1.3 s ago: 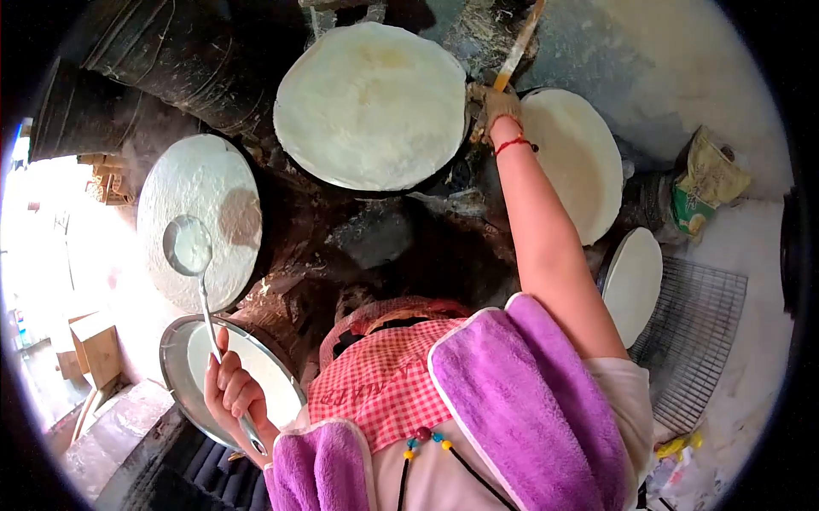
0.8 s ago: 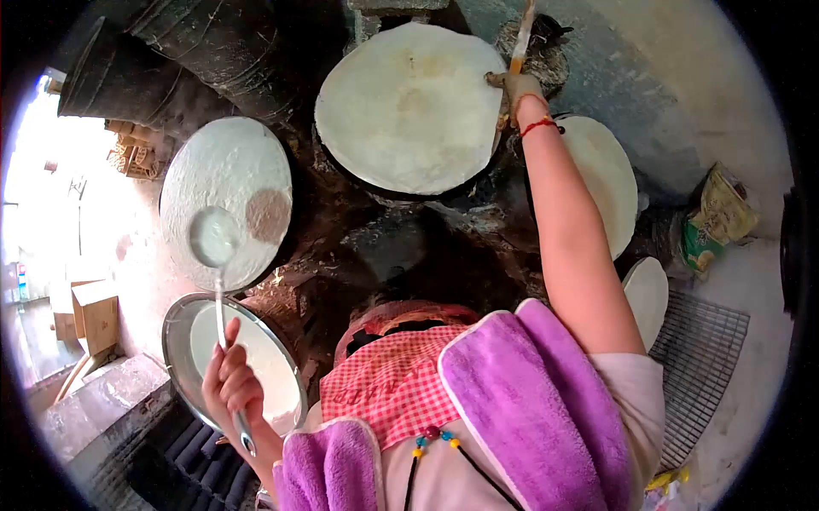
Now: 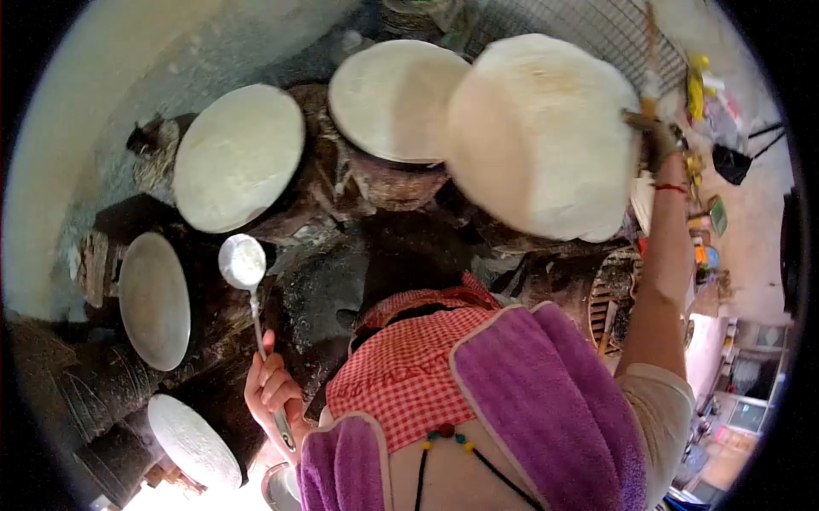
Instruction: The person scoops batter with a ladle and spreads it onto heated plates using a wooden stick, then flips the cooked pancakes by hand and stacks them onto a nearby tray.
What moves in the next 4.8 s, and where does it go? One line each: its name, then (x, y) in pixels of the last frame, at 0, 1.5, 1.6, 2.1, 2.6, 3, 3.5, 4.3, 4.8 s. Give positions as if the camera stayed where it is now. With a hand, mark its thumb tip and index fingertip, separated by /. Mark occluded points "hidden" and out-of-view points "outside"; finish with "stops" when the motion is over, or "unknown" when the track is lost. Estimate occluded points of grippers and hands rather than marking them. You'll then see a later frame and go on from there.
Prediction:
metal ladle: (255, 310) (427, 150) (380, 149) (238, 208) (216, 235) (235, 232) (447, 227) (547, 222) (396, 491)
flat wooden stick: (650, 74) (687, 191) (652, 150) (517, 58) (503, 28) (580, 40) (615, 86) (650, 152) outside
large thin round pancake: (543, 137) (657, 190) (657, 190) (657, 190) (657, 190) (657, 190) (657, 190) hidden hidden
large thin round pancake: (397, 101) (397, 101) (397, 101) (403, 106) (404, 98) (458, 78) (702, 159) (656, 192) (656, 192)
left hand: (253, 357)/(269, 333) (394, 184)/(443, 159) (347, 184)/(392, 154) (228, 252)/(248, 225) (206, 272)/(225, 248) (231, 277)/(251, 251) (425, 277)/(452, 246) (540, 283)/(565, 246) (402, 498)/(416, 472)
right hand: (627, 116)/(623, 112) (657, 213)/(655, 204) (628, 182)/(614, 173) (480, 95)/(489, 102) (473, 76)/(486, 77) (549, 74)/(554, 80) (728, 145)/(732, 137) (675, 210)/(672, 199) outside

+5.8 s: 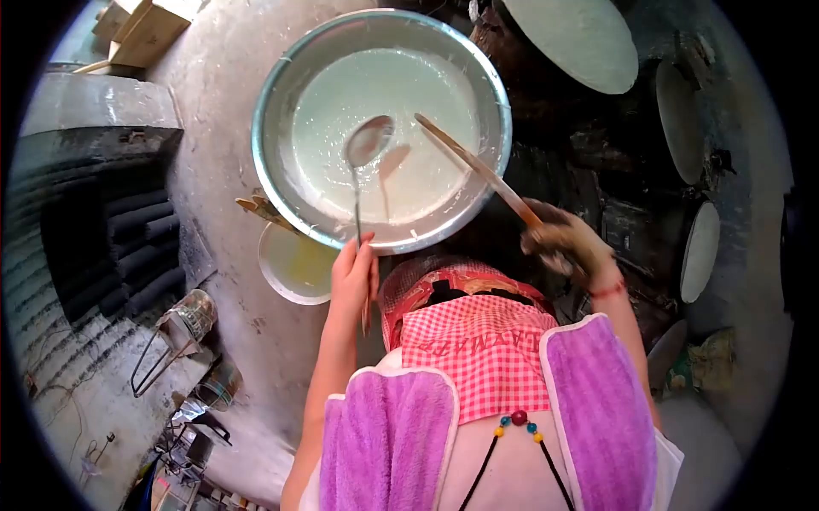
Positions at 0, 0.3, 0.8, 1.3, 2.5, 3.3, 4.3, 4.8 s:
metal ladle: (357, 204) (369, 177) (407, 197) hidden (730, 168) (693, 103) (679, 67) (690, 67)
flat wooden stick: (484, 171) (448, 184) (457, 190) hidden (712, 220) (704, 140) (710, 159) (707, 128)
left hand: (362, 244)/(370, 237) (371, 199)/(367, 211) (417, 209)/(427, 216) unknown
right hand: (529, 245)/(521, 214) (486, 229)/(479, 208) (518, 249)/(508, 221) (705, 269)/(683, 148) (692, 250)/(690, 242) (693, 161)/(692, 156) (702, 174)/(699, 168) (705, 159)/(698, 156)

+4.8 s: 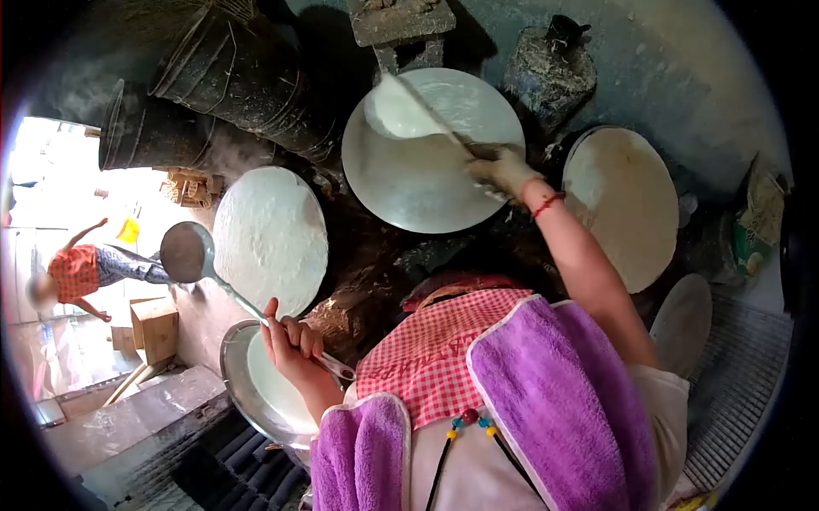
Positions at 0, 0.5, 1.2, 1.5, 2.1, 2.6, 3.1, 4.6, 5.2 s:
metal ladle: (239, 298) (244, 264) (324, 192) (359, 248) (269, 264) (248, 331) (276, 318) (451, 267) (322, 217)
flat wooden stick: (438, 120) (409, 129) (455, 130) (435, 194) (381, 191) (472, 200) (507, 202) (464, 216) (423, 233)
left hand: (267, 320)/(272, 300) (269, 292)/(277, 272) (331, 249)/(319, 216) (369, 308)/(357, 275) (298, 309)/(302, 283) (267, 352)/(270, 334) (297, 349)/(303, 325) (453, 270)/(463, 269) (297, 243)/(336, 221)
right hand: (473, 163)/(471, 162) (472, 168)/(463, 153) (502, 159)/(494, 146) (496, 233)/(489, 216) (398, 253)/(400, 252) (490, 254)/(490, 261) (527, 257)/(529, 259) (481, 268)/(477, 257) (459, 294)/(460, 270)

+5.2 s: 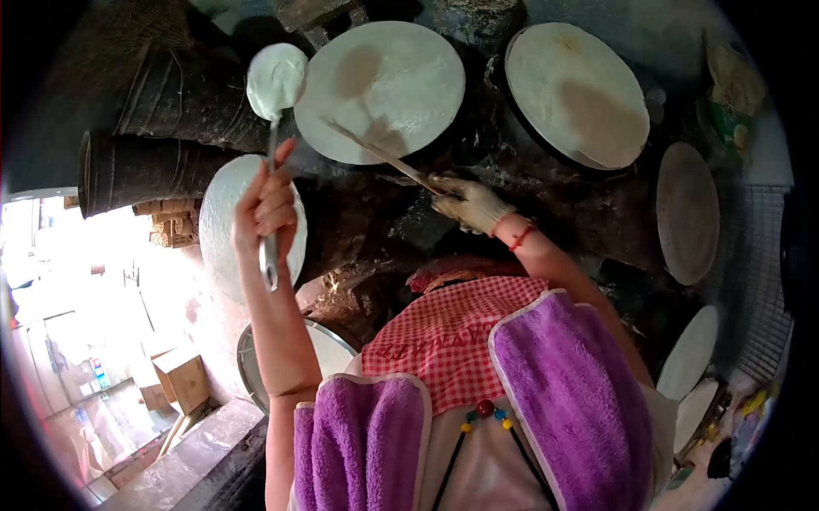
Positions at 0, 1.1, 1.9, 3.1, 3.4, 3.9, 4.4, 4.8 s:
metal ladle: (273, 143) (425, 120) (588, 70) (713, 169) (671, 120) (632, 75) (667, 114) (678, 145)
flat wooden stick: (384, 156) (599, 76) (628, 160) (709, 255) (708, 241) (707, 223) (717, 260) (724, 251)
left hand: (254, 172)/(287, 145) (385, 157)/(430, 141) (575, 86)/(588, 89) (710, 177)/(708, 177) (665, 139)/(664, 132) (633, 105)/(628, 90) (666, 152)/(662, 139) (674, 191)/(666, 168)
right hand: (439, 204)/(434, 183) (623, 133)/(617, 115) (633, 238)/(640, 219) (684, 280)/(687, 279) (686, 262)/(692, 264) (692, 258)/(693, 256) (702, 281)/(700, 273) (705, 278)/(705, 270)

